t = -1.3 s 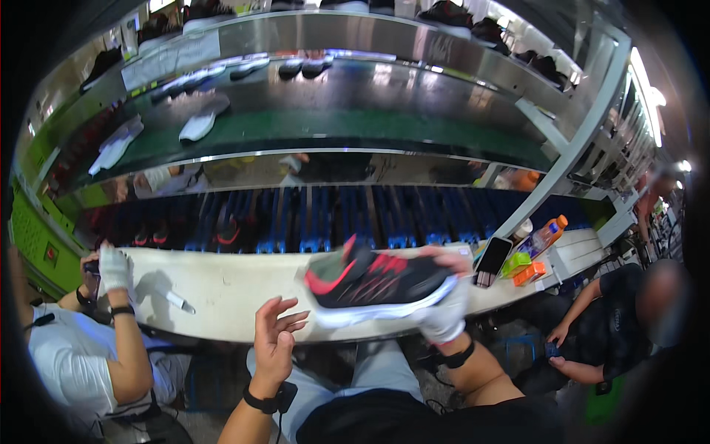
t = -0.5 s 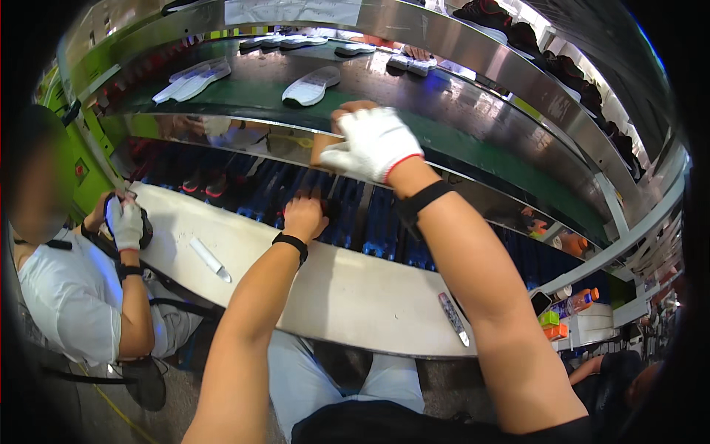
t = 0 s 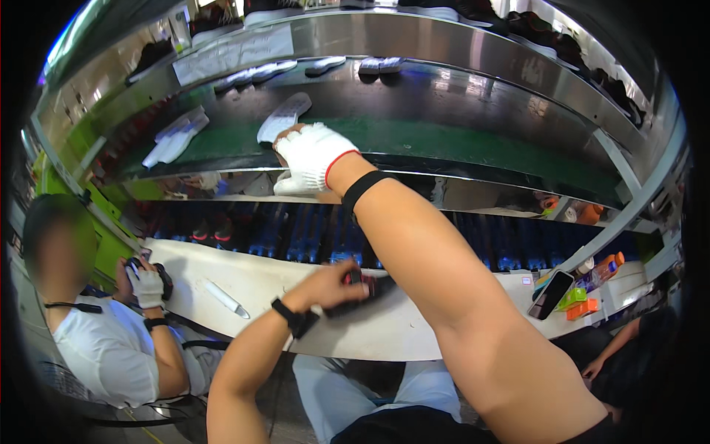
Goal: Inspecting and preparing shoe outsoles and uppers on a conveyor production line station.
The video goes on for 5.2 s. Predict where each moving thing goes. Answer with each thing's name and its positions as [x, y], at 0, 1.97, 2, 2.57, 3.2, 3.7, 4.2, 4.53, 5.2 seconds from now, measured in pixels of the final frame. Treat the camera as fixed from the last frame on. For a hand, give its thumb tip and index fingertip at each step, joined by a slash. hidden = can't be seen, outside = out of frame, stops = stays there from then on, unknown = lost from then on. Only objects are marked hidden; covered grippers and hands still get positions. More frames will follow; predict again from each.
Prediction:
black shoe upper with red laces: [361, 291] [402, 367] [402, 366] [402, 361] [370, 362] [370, 369] [402, 375] [385, 379] [367, 372]
white shoe outsole: [284, 117] [407, 383] [407, 382] [398, 380] [369, 380] [372, 384] [421, 379] [418, 383] [391, 367]
left hand: [368, 293]/[357, 272] [406, 386]/[382, 382] [406, 386]/[382, 382] [394, 394]/[380, 343] [343, 389]/[328, 353] [355, 399]/[328, 354] [420, 376]/[405, 367] [415, 382]/[405, 374] [371, 374]/[368, 337]
right hand: [280, 183]/[287, 152] [406, 387]/[428, 370] [406, 388]/[428, 370] [377, 387]/[394, 372] [376, 379]/[389, 366] [378, 377]/[384, 364] [416, 390]/[432, 351] [420, 394]/[430, 362] [394, 356]/[394, 322]

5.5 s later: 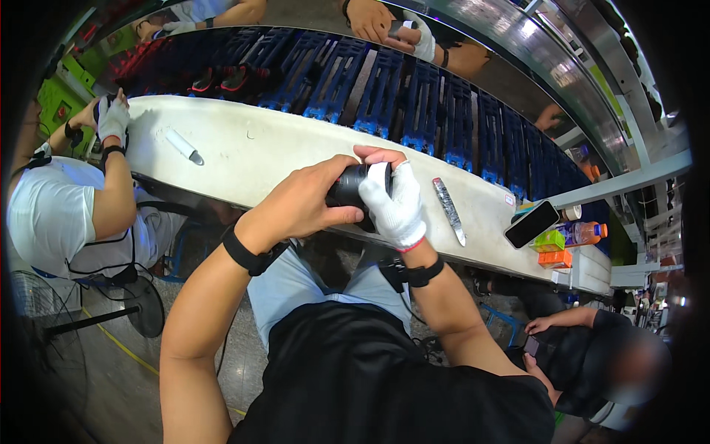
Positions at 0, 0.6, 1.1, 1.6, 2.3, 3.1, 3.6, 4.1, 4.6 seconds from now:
black shoe upper with red laces: [347, 189] [384, 183] [429, 220] [347, 231] [335, 226] hidden hidden hidden hidden
white shoe outsole: [377, 183] [402, 177] [440, 224] [357, 262] [353, 240] hidden hidden hidden hidden
black shoe upper with red laces: [234, 79] [234, 79] [234, 79] [234, 79] [234, 79] [234, 79] [280, 81] [330, 144] [347, 183]
left hand: [355, 216]/[355, 161] [384, 202]/[372, 163] [414, 232]/[418, 198] [351, 282]/[334, 229] [322, 251]/[298, 229] [316, 153]/[310, 134] [294, 101]/[287, 78] [360, 152]/[373, 132] [377, 198]/[388, 184]
right hand: [351, 192]/[361, 158] [405, 160]/[402, 149] [444, 190]/[423, 163] [364, 247]/[375, 209] [351, 250]/[376, 196] outside [258, 18]/outside [239, 13]/outside [340, 15]/[348, 1]

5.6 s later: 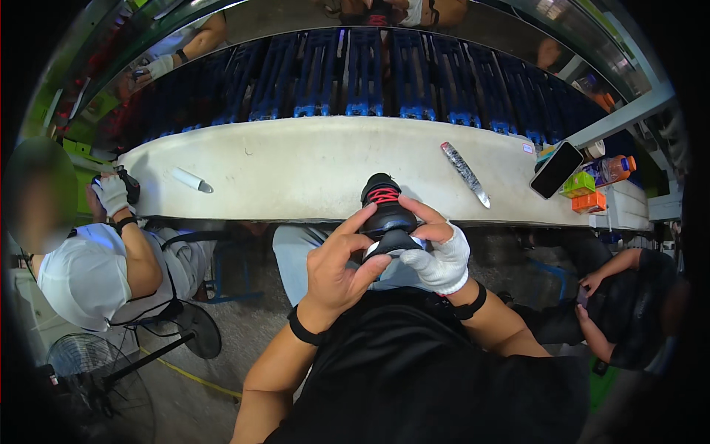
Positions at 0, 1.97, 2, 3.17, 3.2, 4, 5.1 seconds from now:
black shoe upper with red laces: [386, 208] [329, 225] [331, 226] [380, 216] [380, 217] [319, 206] [374, 195]
white shoe outsole: [394, 244] [346, 242] [347, 242] [399, 245] [399, 247] [338, 203] [378, 194]
left hand: [388, 256]/[369, 243] [327, 256]/[299, 207] [331, 255]/[300, 208] [405, 256]/[391, 237] [404, 256]/[389, 236] [348, 235]/[332, 176] [402, 211]/[379, 170]
right hand: [397, 258]/[411, 237] [352, 244]/[359, 228] [351, 242]/[357, 228] [416, 267]/[426, 232] [415, 266]/[425, 234] [364, 231]/[358, 161] [426, 145]/[383, 131]

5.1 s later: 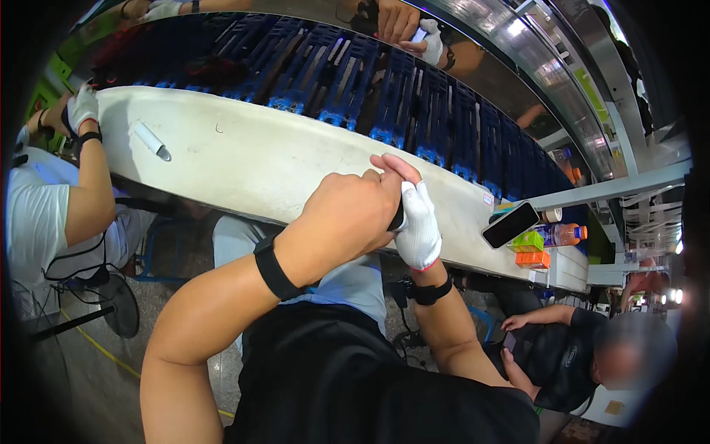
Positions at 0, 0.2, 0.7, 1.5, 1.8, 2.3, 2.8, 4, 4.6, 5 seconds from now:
black shoe upper with red laces: [393, 213] [363, 238] [296, 222] [297, 225] [296, 228] [304, 221] hidden hidden hidden hidden
white shoe outsole: [405, 213] [387, 247] [300, 250] [302, 249] [304, 253] [317, 244] [646, 94] hidden hidden hidden
black shoe upper with red laces: hidden hidden hidden hidden hidden hidden hidden [264, 69] [356, 202] [371, 214]
left hand: [386, 232]/[378, 189] [348, 267]/[372, 216] [294, 266]/[278, 218] [295, 270]/[271, 198] [288, 257]/[263, 197] [284, 252]/[260, 197] [285, 180]/[279, 186] [274, 81]/[275, 64] [364, 218]/[371, 186] [377, 226]/[395, 207]
right hand: [433, 181]/[391, 155] [363, 253]/[376, 195] [320, 243]/[329, 211] [313, 254]/[320, 194] [301, 257]/[317, 203] [329, 245]/[351, 192] unknown

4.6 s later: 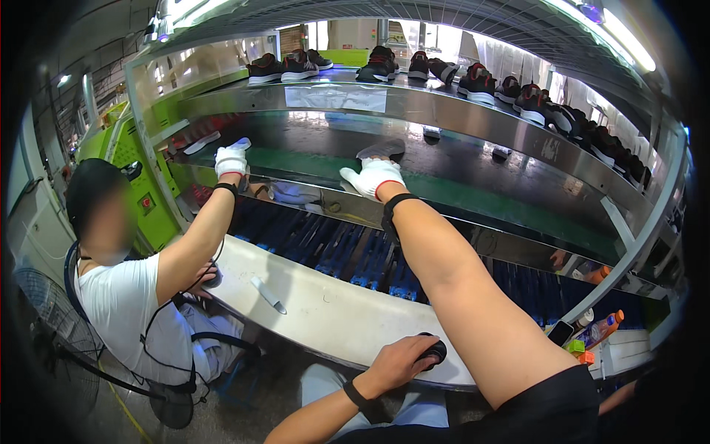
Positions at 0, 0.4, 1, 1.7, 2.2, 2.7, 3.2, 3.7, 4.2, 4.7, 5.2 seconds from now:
black shoe upper with red laces: [427, 351] [437, 357] [436, 361] [436, 361] [432, 362] [415, 361] [392, 362] [387, 367] [447, 363] [444, 370] [415, 371]
white shoe outsole: [382, 149] [381, 151] [411, 191] [442, 378] [437, 379] [425, 373] [407, 370] [405, 377] [452, 376] [445, 387] [432, 380]
left hand: [433, 361]/[436, 339] [442, 366]/[453, 350] [433, 376]/[451, 358] [430, 386]/[418, 380] [429, 384]/[413, 379] [414, 395]/[420, 346] [378, 386]/[379, 353] [379, 389]/[366, 346] [435, 390]/[433, 376] [424, 395]/[420, 379] [396, 381]/[408, 356]
right hand: [344, 171]/[366, 159] [355, 181]/[368, 169] [417, 222]/[421, 213] [437, 393]/[448, 381] [431, 390]/[450, 382] [407, 392]/[420, 382] [403, 385]/[418, 379] [396, 389]/[407, 382] [440, 397]/[460, 361] [442, 396]/[459, 374] [471, 352]/[456, 351]

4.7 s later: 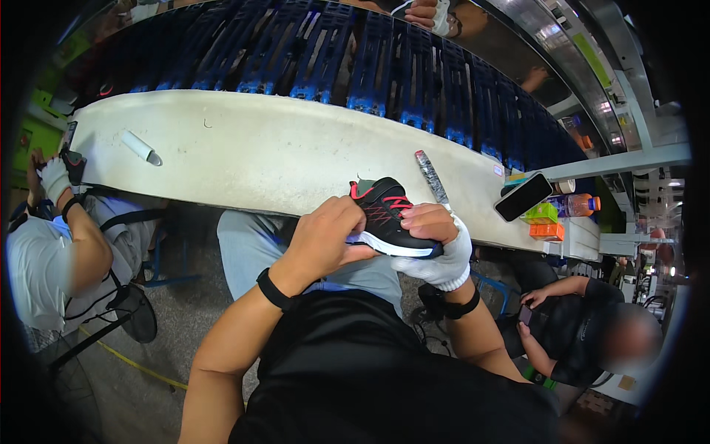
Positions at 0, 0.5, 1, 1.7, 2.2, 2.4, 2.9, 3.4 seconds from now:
black shoe upper with red laces: [390, 216] [348, 221] [324, 182] [399, 193] [336, 233] [296, 216] [289, 213] [499, 91]
white shoe outsole: [394, 249] [370, 240] [374, 178] [419, 190] [345, 261] [309, 243] [313, 229] [475, 181]
left hand: [365, 249]/[357, 227] [320, 237]/[331, 201] [327, 212]/[318, 153] [393, 219]/[384, 173] [330, 297]/[330, 220] [296, 265]/[268, 222] [286, 239]/[252, 223] [286, 185]/[269, 158]
right hand: [391, 260]/[415, 231] [430, 192]/[408, 188] [392, 167]/[385, 142] [437, 172]/[401, 134] [344, 246]/[355, 196] [322, 238]/[333, 196] [308, 236]/[326, 197] [448, 181]/[570, 146]

